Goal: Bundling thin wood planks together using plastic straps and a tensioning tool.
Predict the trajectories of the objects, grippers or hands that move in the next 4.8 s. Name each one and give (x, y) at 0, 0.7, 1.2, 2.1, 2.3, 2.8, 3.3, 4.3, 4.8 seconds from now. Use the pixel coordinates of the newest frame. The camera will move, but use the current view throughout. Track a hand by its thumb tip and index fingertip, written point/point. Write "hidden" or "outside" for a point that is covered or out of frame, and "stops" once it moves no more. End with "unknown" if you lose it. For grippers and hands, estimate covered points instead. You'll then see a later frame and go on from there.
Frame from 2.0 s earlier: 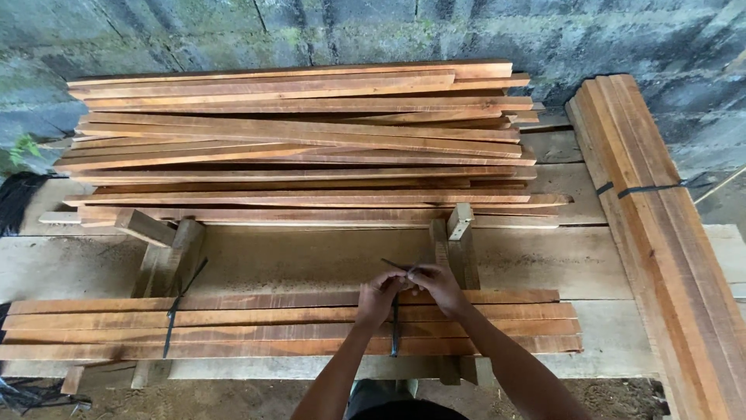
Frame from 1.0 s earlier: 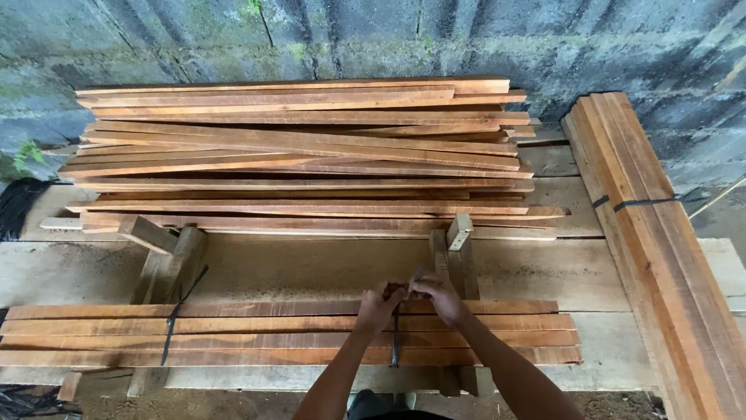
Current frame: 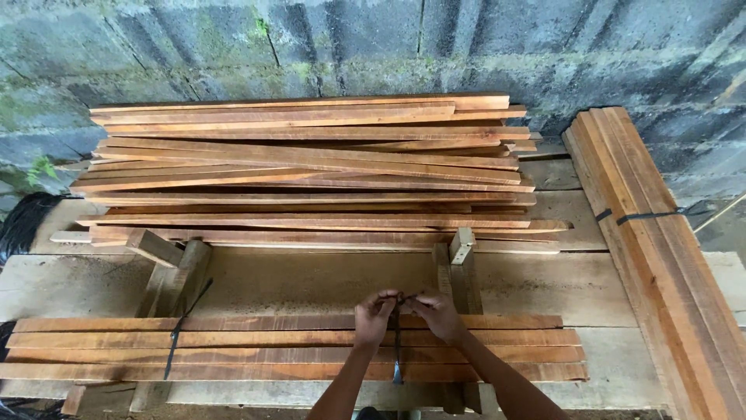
black plastic strap: (397, 328) (403, 326) (401, 322) (405, 328) (403, 326) (406, 326) (406, 329) (414, 336) (421, 336)
left hand: (391, 299)/(396, 292) (399, 296)/(399, 299) (384, 291)/(387, 294) (398, 299)/(402, 300) (397, 298)/(398, 299) (403, 301)/(402, 294) (402, 302)/(394, 294) (405, 310)/(405, 305) (409, 312)/(406, 306)
right hand: (409, 302)/(410, 309) (413, 299)/(408, 303) (424, 290)/(415, 290) (416, 296)/(412, 293) (418, 290)/(416, 296) (420, 293)/(414, 290) (419, 290)/(415, 294) (418, 298)/(422, 305) (425, 291)/(423, 296)

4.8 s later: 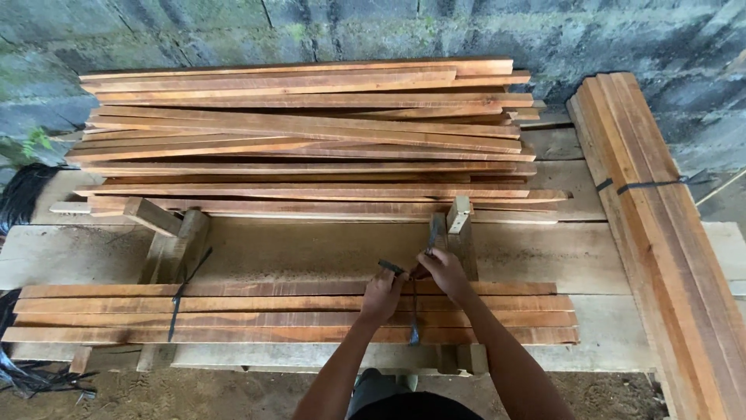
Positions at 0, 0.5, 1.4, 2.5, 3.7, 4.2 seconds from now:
left hand: (404, 276)/(401, 270) (409, 276)/(407, 271) (417, 293)/(416, 289) (410, 280)/(409, 282) stops

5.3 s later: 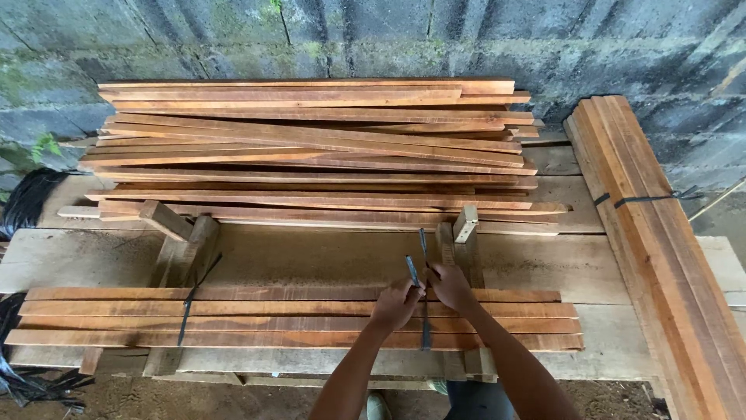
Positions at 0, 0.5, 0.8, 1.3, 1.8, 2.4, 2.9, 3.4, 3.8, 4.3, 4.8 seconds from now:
left hand: (422, 288)/(420, 288) (411, 277)/(415, 281) (409, 260)/(418, 268) (402, 269)/(406, 278) (418, 292)/(420, 301) (413, 293)/(418, 299) (411, 287)/(414, 284) (419, 297)/(424, 289) (421, 292)/(424, 300) (424, 291)/(424, 292) (426, 295)/(430, 301)
right hand: (426, 269)/(429, 277) (428, 264)/(426, 271) (426, 239)/(426, 250) (423, 242)/(425, 244) (420, 238)/(422, 254) (404, 238)/(409, 253) (413, 234)/(416, 248) (406, 243)/(413, 256) (403, 244)/(411, 260) (411, 235)/(416, 250) (409, 250)/(417, 264)

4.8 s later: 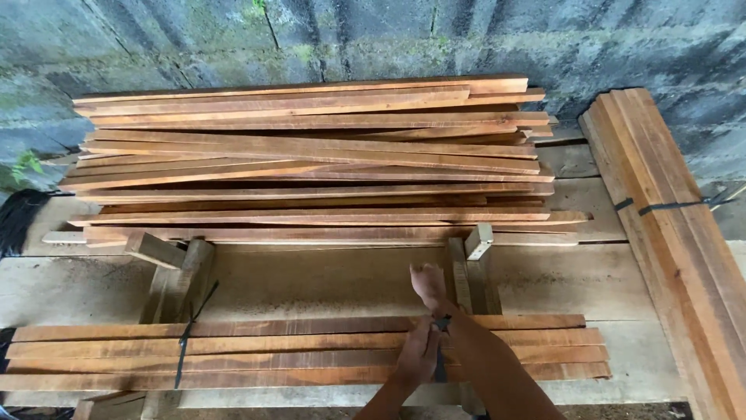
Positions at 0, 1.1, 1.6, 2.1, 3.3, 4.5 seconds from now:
left hand: (436, 326)/(441, 331) (436, 325)/(438, 329) (434, 329)/(432, 324) (435, 328)/(435, 322) (433, 318)/(432, 319) (415, 289)/(417, 298)
right hand: (414, 266)/(424, 280) (409, 265)/(421, 282) (409, 260)/(420, 271) (409, 256)/(419, 276) (423, 250)/(429, 261) (444, 341)/(430, 327)

